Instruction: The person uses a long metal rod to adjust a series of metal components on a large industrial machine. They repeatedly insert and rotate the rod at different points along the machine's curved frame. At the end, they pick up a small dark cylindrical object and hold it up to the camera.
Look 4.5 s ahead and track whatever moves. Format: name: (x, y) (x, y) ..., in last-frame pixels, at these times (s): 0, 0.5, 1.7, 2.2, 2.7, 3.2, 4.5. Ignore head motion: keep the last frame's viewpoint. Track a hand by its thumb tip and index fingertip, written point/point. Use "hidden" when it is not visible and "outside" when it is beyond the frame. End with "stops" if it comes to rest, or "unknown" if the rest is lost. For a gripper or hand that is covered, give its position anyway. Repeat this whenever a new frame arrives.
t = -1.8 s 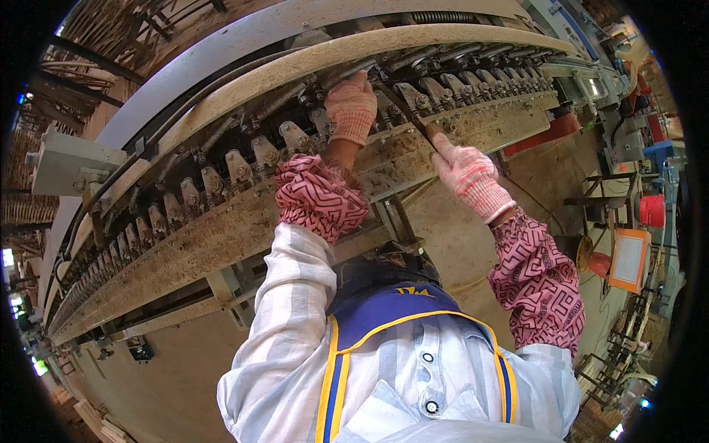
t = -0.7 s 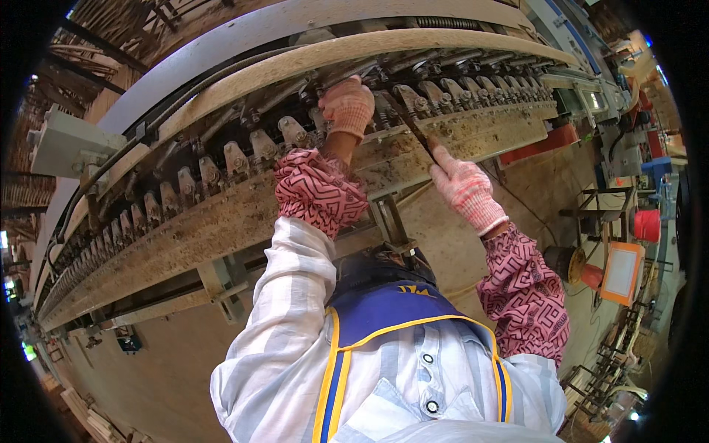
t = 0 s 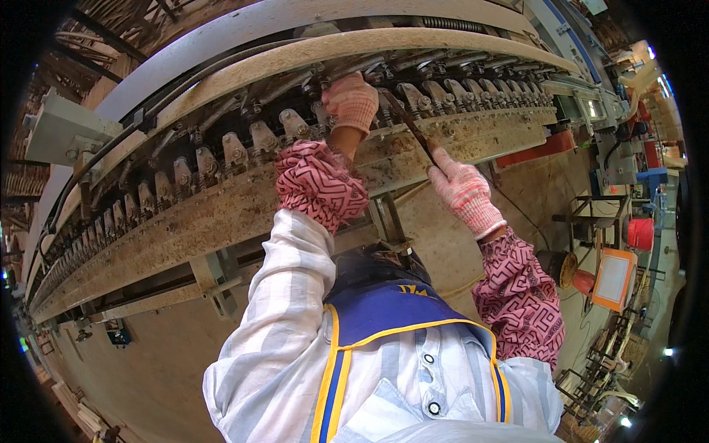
left hand: (365, 89)/(354, 83) (370, 86)/(361, 75) (369, 89)/(363, 70) (372, 85)/(363, 73) (382, 81)/(366, 72) stops
right hand: (432, 169)/(435, 153) (428, 165)/(435, 147) (419, 166)/(422, 143) (417, 164)/(426, 135) (419, 164)/(426, 137) (421, 162)/(426, 133) (431, 158)/(435, 142)

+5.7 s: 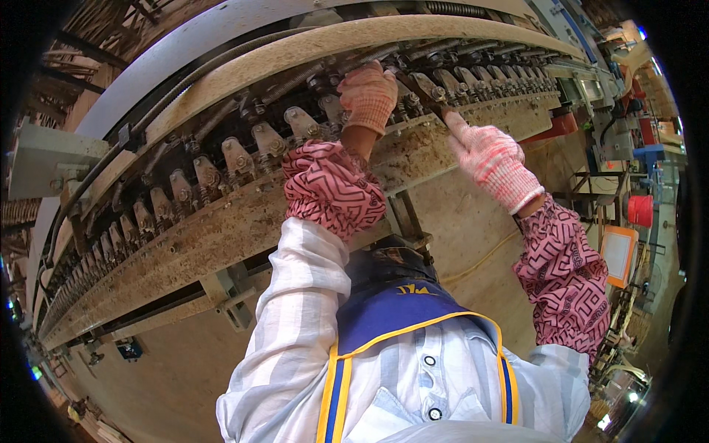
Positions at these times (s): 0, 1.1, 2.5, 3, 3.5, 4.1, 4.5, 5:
long dark metal rod: (448, 120) (447, 98) (454, 128) (464, 89) (452, 72) (465, 130) (427, 142) (431, 135)
left hand: (390, 71)/(363, 67) (392, 70)/(366, 68) (376, 70)/(359, 62) (377, 69)/(363, 64) (378, 69)/(366, 67) (382, 69)/(368, 70) (376, 71)/(361, 63) (372, 69)/(358, 62)
right hand: (451, 139)/(449, 117) (449, 117)/(451, 100) (463, 140)/(461, 124) (477, 102)/(463, 75) (475, 86)/(456, 62) (468, 145)/(465, 128) (426, 148)/(423, 156) (434, 139)/(425, 130)

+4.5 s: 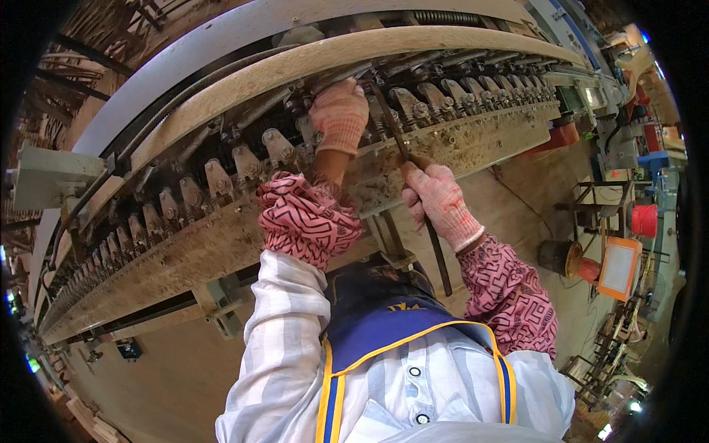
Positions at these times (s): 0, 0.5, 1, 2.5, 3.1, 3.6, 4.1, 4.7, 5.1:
long dark metal rod: (408, 162) (412, 154) (426, 138) (424, 146) (420, 145) (419, 139) (430, 118) (428, 146) (431, 134)
left hand: (359, 87)/(345, 79) (354, 85)/(342, 78) (358, 92)/(343, 85) (357, 87)/(344, 86) (361, 86)/(351, 83) (360, 86)/(350, 82) (360, 82)/(341, 95) (361, 91)/(338, 81) (370, 88)/(337, 90)
right hand: (405, 169)/(403, 176) (413, 159)/(407, 149) (430, 145)/(425, 150) (424, 151)/(421, 149) (420, 155)/(418, 157) (422, 147)/(419, 138) (435, 129)/(435, 115) (424, 153)/(429, 137) (428, 144)/(435, 131)

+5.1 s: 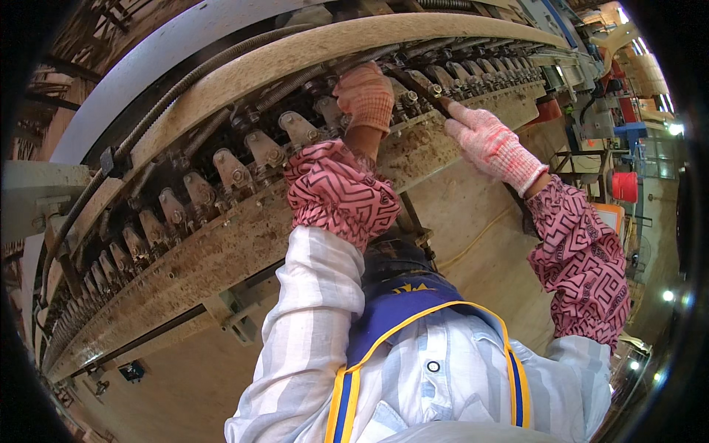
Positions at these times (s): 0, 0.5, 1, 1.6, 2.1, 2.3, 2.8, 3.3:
long dark metal rod: (446, 114) (450, 94) (439, 111) (429, 99) (430, 108) (437, 109) (436, 129) (437, 121)
left hand: (373, 69)/(340, 72) (363, 76)/(348, 77) (368, 65)/(355, 68) (360, 72)/(347, 73) (369, 68)/(356, 77) (371, 66)/(359, 66) (358, 72)/(345, 71) (359, 73)/(348, 71)
right hand: (448, 124)/(448, 111) (459, 103)/(451, 89) (442, 119)/(439, 106) (440, 124)/(425, 103) (438, 118)/(439, 114) (442, 124)/(438, 117) (437, 138)/(430, 128) (441, 126)/(432, 121)

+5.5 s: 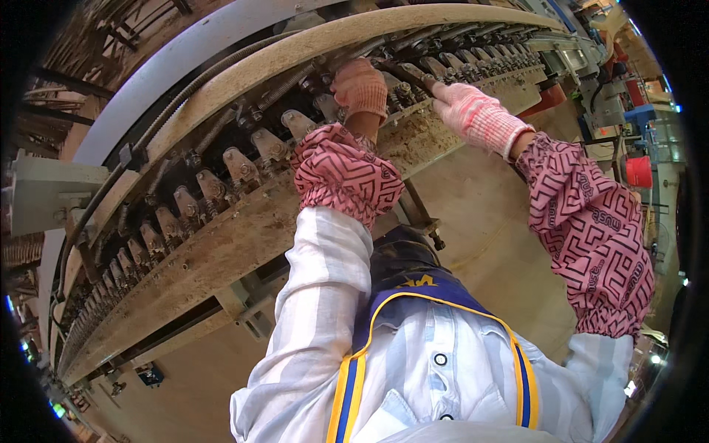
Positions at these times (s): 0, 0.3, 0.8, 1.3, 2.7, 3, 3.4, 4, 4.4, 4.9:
long dark metal rod: (433, 94) (431, 93) (438, 109) (438, 104) (431, 89) (440, 130) (433, 121) (429, 117) (423, 126) (430, 128)
left hand: (354, 61)/(341, 73) (364, 61)/(352, 75) (367, 67)/(351, 67) (369, 66)/(354, 65) (367, 71)/(356, 75) (366, 68)/(348, 68) (362, 72)/(344, 76) (365, 70)/(352, 64) (362, 70)/(348, 67) (359, 69)/(344, 64)
right hand: (432, 102)/(434, 93) (431, 102)/(434, 89) (437, 115)/(434, 98) (438, 111)/(438, 97) (429, 98)/(436, 84) (443, 141)/(441, 125) (437, 136)/(430, 111) (434, 126)/(427, 116) (430, 139)/(420, 133) (433, 138)/(429, 118)

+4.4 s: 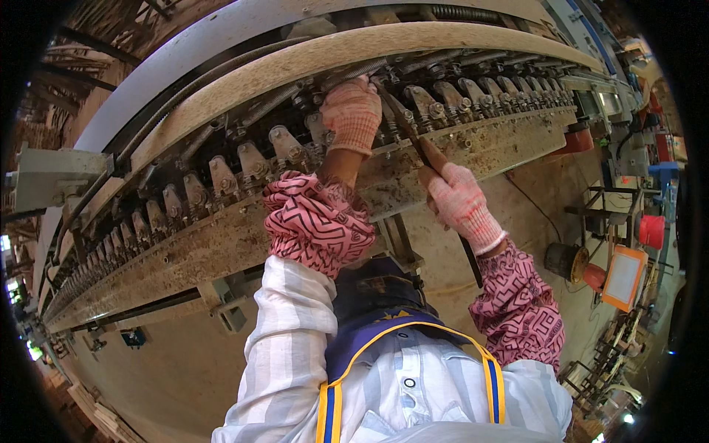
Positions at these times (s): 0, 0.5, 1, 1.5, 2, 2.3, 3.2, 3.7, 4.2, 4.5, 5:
long dark metal rod: (424, 158) (432, 162) (432, 158) (436, 154) (443, 142) (441, 149) (432, 220) (456, 139) (458, 122) (457, 126) (454, 128)
left hand: (371, 86)/(358, 80) (367, 85)/(354, 76) (368, 86)/(353, 78) (371, 90)/(358, 81) (372, 89)/(359, 84) (374, 88)/(363, 89) (353, 84)/(344, 79) (363, 80)/(352, 72) stops
right hand: (428, 174)/(421, 164) (432, 174)/(433, 149) (435, 172)/(433, 164) (440, 167)/(436, 138) (446, 155)/(444, 145) (441, 159)/(448, 159) (439, 284)/(431, 285) (486, 188)/(489, 177) (502, 176)/(498, 158) (496, 173)/(494, 156) (486, 176)/(488, 162)

